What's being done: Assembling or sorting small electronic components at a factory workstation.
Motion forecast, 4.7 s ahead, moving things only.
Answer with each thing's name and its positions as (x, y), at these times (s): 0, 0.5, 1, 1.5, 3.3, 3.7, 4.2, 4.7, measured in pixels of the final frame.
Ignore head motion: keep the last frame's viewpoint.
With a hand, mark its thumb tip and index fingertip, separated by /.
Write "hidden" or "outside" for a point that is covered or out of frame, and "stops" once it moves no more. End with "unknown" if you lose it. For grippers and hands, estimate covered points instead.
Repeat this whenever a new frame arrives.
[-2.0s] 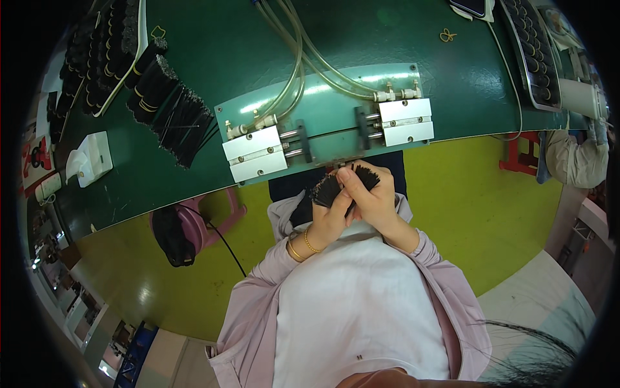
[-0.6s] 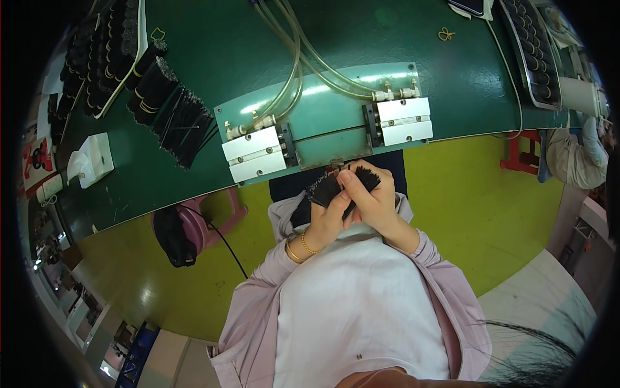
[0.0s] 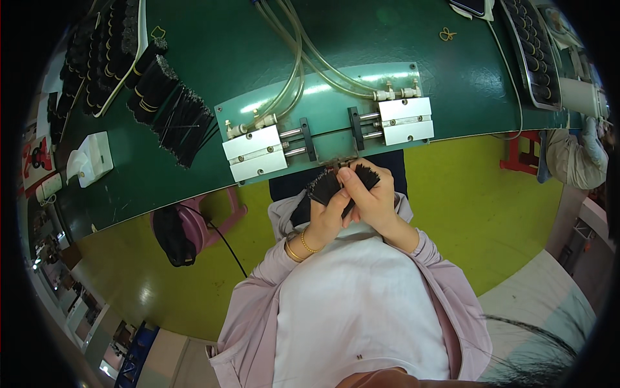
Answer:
left hand: (346, 186)/(355, 188) (350, 189)/(357, 197) (347, 189)/(356, 191) (347, 188)/(355, 186) (345, 186)/(356, 184) (347, 188)/(356, 188) (346, 188)/(356, 177) (346, 187)/(356, 175)

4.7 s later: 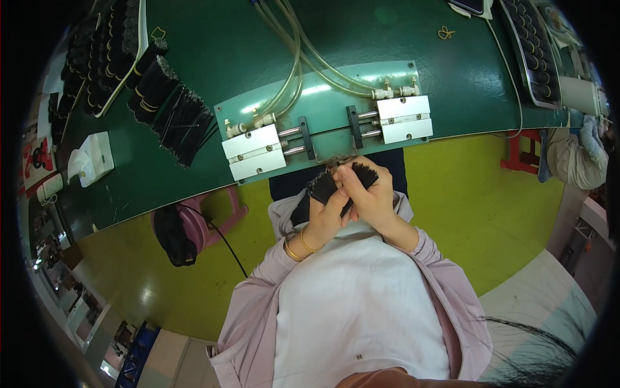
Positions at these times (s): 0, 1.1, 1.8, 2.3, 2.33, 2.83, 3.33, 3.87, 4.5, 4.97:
left hand: (345, 186)/(356, 174) (344, 189)/(353, 183) (344, 186)/(350, 179) (344, 185)/(351, 182) (343, 184)/(351, 183) (348, 187)/(353, 188) (347, 184)/(352, 180) (348, 182)/(354, 180) (348, 184)/(358, 179) unknown

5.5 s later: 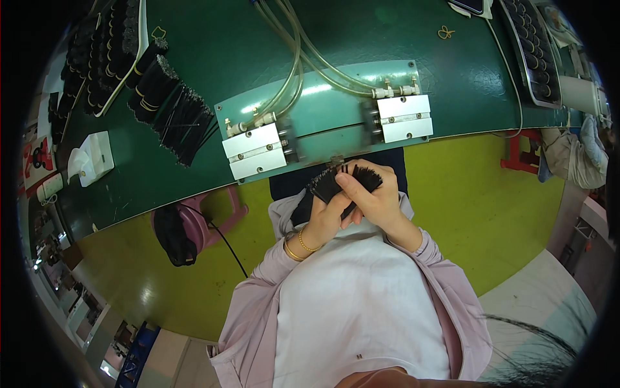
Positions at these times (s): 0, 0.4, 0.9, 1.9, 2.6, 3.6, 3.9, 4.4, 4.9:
left hand: (350, 189)/(357, 193) (349, 187)/(355, 191) (348, 184)/(356, 189) (347, 186)/(355, 187) (349, 187)/(355, 191) (348, 185)/(358, 177) (349, 184)/(358, 180) (351, 190)/(358, 198) (348, 191)/(358, 179)

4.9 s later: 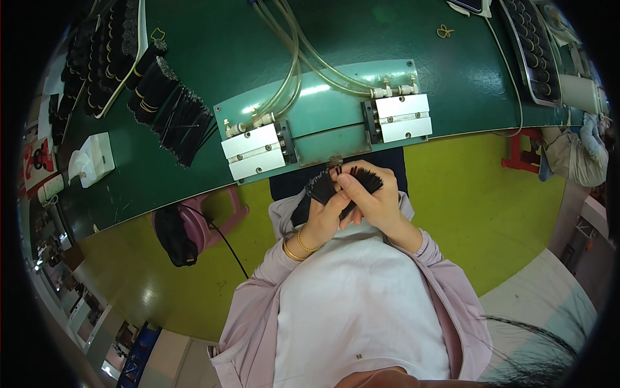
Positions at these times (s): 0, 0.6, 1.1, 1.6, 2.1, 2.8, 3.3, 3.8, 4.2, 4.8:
bunch of thin black wires with bare tips: (322, 189) (319, 192) (318, 192) (324, 189) (320, 189) (320, 184) (296, 194) (341, 195) (326, 205) (324, 199)
bunch of black sleeved wires: (366, 181) (364, 176) (364, 177) (367, 177) (364, 177) (463, 138) (454, 71) (463, 75) stops
left hand: (347, 191)/(357, 179) (343, 186)/(355, 177) (341, 185)/(353, 174) (346, 186)/(358, 182) (342, 185)/(353, 177) (346, 181)/(370, 186) (321, 195)/(345, 206) (365, 199)/(366, 210) (348, 195)/(351, 194) (345, 188)/(345, 179)
right hand: (345, 176)/(338, 177) (344, 169)/(339, 179) (342, 169)/(337, 175) (342, 170)/(337, 177) (342, 168)/(336, 173) (465, 122)/(448, 139) (475, 78)/(474, 70) (369, 181)/(357, 189) (350, 175)/(331, 181) (339, 168)/(325, 178)

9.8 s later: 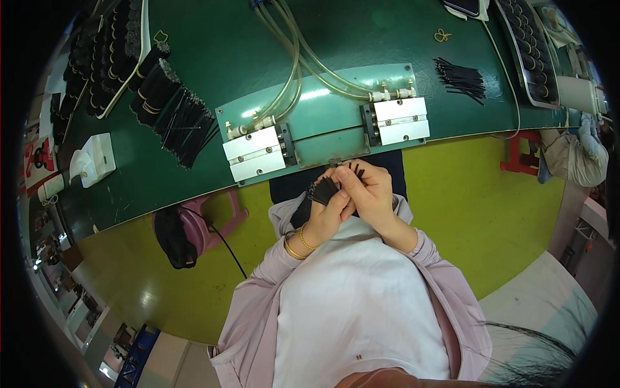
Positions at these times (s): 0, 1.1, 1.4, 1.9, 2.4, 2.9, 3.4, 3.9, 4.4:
bunch of thin black wires with bare tips: (324, 192) (321, 207) (325, 209) (332, 211) (328, 209) (327, 209) (322, 199) (322, 192) (321, 190)
left hand: (347, 186)/(350, 184) (345, 202)/(368, 212) (349, 203)/(370, 215) (353, 204)/(371, 217) (352, 206)/(369, 218) (351, 203)/(359, 207) (344, 198)/(355, 199) (345, 189)/(350, 186) (344, 185)/(348, 190)
right hand: (343, 168)/(337, 181) (379, 179)/(381, 168) (377, 178)/(380, 171) (380, 175)/(377, 173) (395, 176)/(399, 167) (345, 197)/(338, 197) (341, 188)/(341, 189) (343, 174)/(332, 183) (341, 170)/(333, 185)

